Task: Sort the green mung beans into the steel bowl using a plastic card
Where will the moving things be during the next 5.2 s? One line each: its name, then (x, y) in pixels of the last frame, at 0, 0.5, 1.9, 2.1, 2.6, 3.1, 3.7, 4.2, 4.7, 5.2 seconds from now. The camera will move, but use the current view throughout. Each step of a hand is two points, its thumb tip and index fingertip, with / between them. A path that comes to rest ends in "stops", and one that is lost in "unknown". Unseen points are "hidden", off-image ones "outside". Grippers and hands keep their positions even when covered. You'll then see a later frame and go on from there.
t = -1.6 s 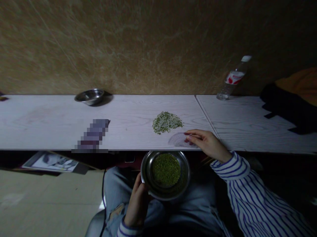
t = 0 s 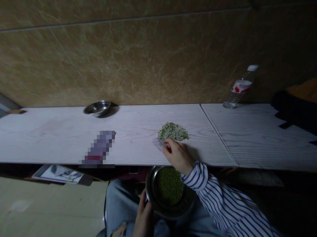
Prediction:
steel bowl of mung beans: (170, 191) (166, 187) (167, 180) (168, 180) (169, 181) stops
clear semicircular plastic card: (160, 144) (168, 138) (174, 133) (175, 134) (176, 136) (176, 139) (174, 142) (179, 144) (183, 145) (180, 151)
left hand: (154, 196)/(150, 184) (151, 189)/(149, 178) (152, 175)/(150, 169) (153, 176)/(151, 169) (155, 177)/(152, 169) stops
right hand: (164, 146)/(162, 144) (172, 140)/(170, 138) (181, 135)/(179, 134) (183, 135)/(181, 135) (183, 138)/(181, 139) (183, 140)/(182, 140) (181, 144)/(179, 143) (186, 145)/(184, 145) (191, 146)/(189, 147) (188, 152)/(186, 153)

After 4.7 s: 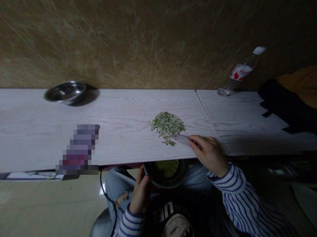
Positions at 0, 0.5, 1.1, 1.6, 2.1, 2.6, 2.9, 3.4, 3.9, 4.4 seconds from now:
clear semicircular plastic card: (182, 139) (179, 146) (181, 150) (186, 153) (184, 151) (183, 153) (185, 149) (182, 151) (181, 152) (180, 153)
right hand: (190, 141)/(187, 141) (188, 147)/(185, 148) (191, 152)/(188, 151) (197, 155)/(195, 155) (194, 152)/(192, 151) (192, 155)/(190, 153) (195, 150)/(192, 150) (192, 152)/(188, 152) (191, 153)/(188, 153) (189, 153)/(186, 153)

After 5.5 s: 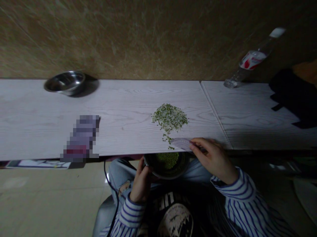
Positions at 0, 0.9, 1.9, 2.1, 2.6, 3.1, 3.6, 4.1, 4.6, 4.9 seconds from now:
steel bowl of mung beans: (166, 164) (165, 164) (164, 164) (163, 164) (161, 164) (160, 164) (158, 164) (157, 163) (159, 163) (160, 165)
clear semicircular plastic card: (182, 143) (185, 139) (180, 138) (180, 138) (176, 137) (176, 135) (171, 134) (170, 134) (179, 137) (170, 135)
left hand: (153, 166)/(149, 155) (151, 167)/(147, 155) (150, 166)/(147, 155) (150, 166)/(146, 155) (147, 166)/(144, 155) (146, 167)/(142, 155) stops
right hand: (191, 145)/(189, 144) (194, 141)/(191, 139) (189, 139)/(186, 139) (189, 138)/(186, 137) (186, 138)/(182, 138) (185, 136)/(182, 134) (180, 135)/(177, 133) (177, 134)/(173, 132) (187, 138)/(184, 137) (178, 135)/(175, 133)

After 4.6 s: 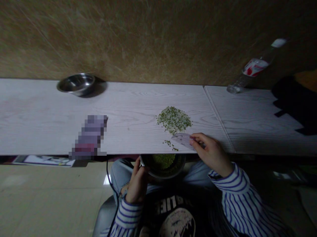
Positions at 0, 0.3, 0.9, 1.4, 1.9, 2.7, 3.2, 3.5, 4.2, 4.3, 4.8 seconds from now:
steel bowl of mung beans: (163, 165) (164, 166) (165, 172) (169, 170) (164, 172) (170, 174) (170, 171) stops
clear semicircular plastic card: (183, 139) (174, 137) (170, 143) (178, 143) (171, 143) (202, 141) (181, 137) (177, 126) (177, 103) (175, 104) (177, 112)
left hand: (149, 166)/(146, 153) (148, 168)/(146, 155) (146, 170)/(148, 157) (151, 170)/(151, 154) (145, 176)/(143, 160) (155, 179)/(152, 165) (155, 169)/(150, 157) (154, 164)/(151, 156) (153, 164)/(149, 155) (153, 164)/(149, 155) (156, 164)/(151, 155)
right hand: (192, 141)/(189, 139) (183, 137)/(179, 135) (176, 139)/(172, 138) (186, 145)/(183, 143) (179, 144)/(175, 142) (211, 143)/(208, 140) (188, 133)/(183, 132) (185, 124)/(181, 123) (181, 101)/(179, 100) (178, 103)/(177, 102) (179, 111)/(177, 111)

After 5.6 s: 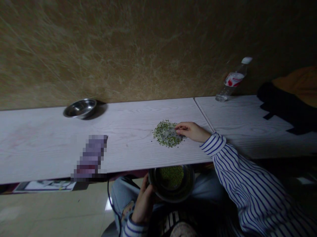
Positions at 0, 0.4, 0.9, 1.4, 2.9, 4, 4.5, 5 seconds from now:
clear semicircular plastic card: (172, 132) (174, 137) (175, 139) (192, 137) (194, 150) (193, 150) (188, 152) (191, 154)
right hand: (176, 132)/(173, 131) (178, 135)/(175, 134) (179, 138)/(176, 137) (194, 136)/(193, 135) (202, 150)/(200, 148) (199, 151)/(198, 149) (194, 153)/(192, 151) (199, 155)/(197, 153)

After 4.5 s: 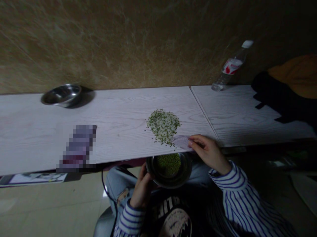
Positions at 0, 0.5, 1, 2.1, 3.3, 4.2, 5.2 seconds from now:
steel bowl of mung beans: (169, 169) (169, 169) (168, 169) (168, 169) (166, 169) (163, 169) (161, 169)
clear semicircular plastic card: (182, 141) (185, 143) (186, 141) (182, 143) (180, 142) (176, 139) (175, 139)
left hand: (155, 172)/(151, 161) (155, 172)/(152, 163) (155, 171)/(152, 162) (154, 172)/(151, 161) (153, 173)/(150, 162) (149, 174)/(146, 161) (147, 173)/(144, 161)
right hand: (188, 141)/(187, 140) (193, 143)/(191, 142) (192, 141)/(191, 139) (189, 143)/(187, 141) (186, 141)/(184, 139) (182, 139)/(180, 137) (181, 139)/(178, 137)

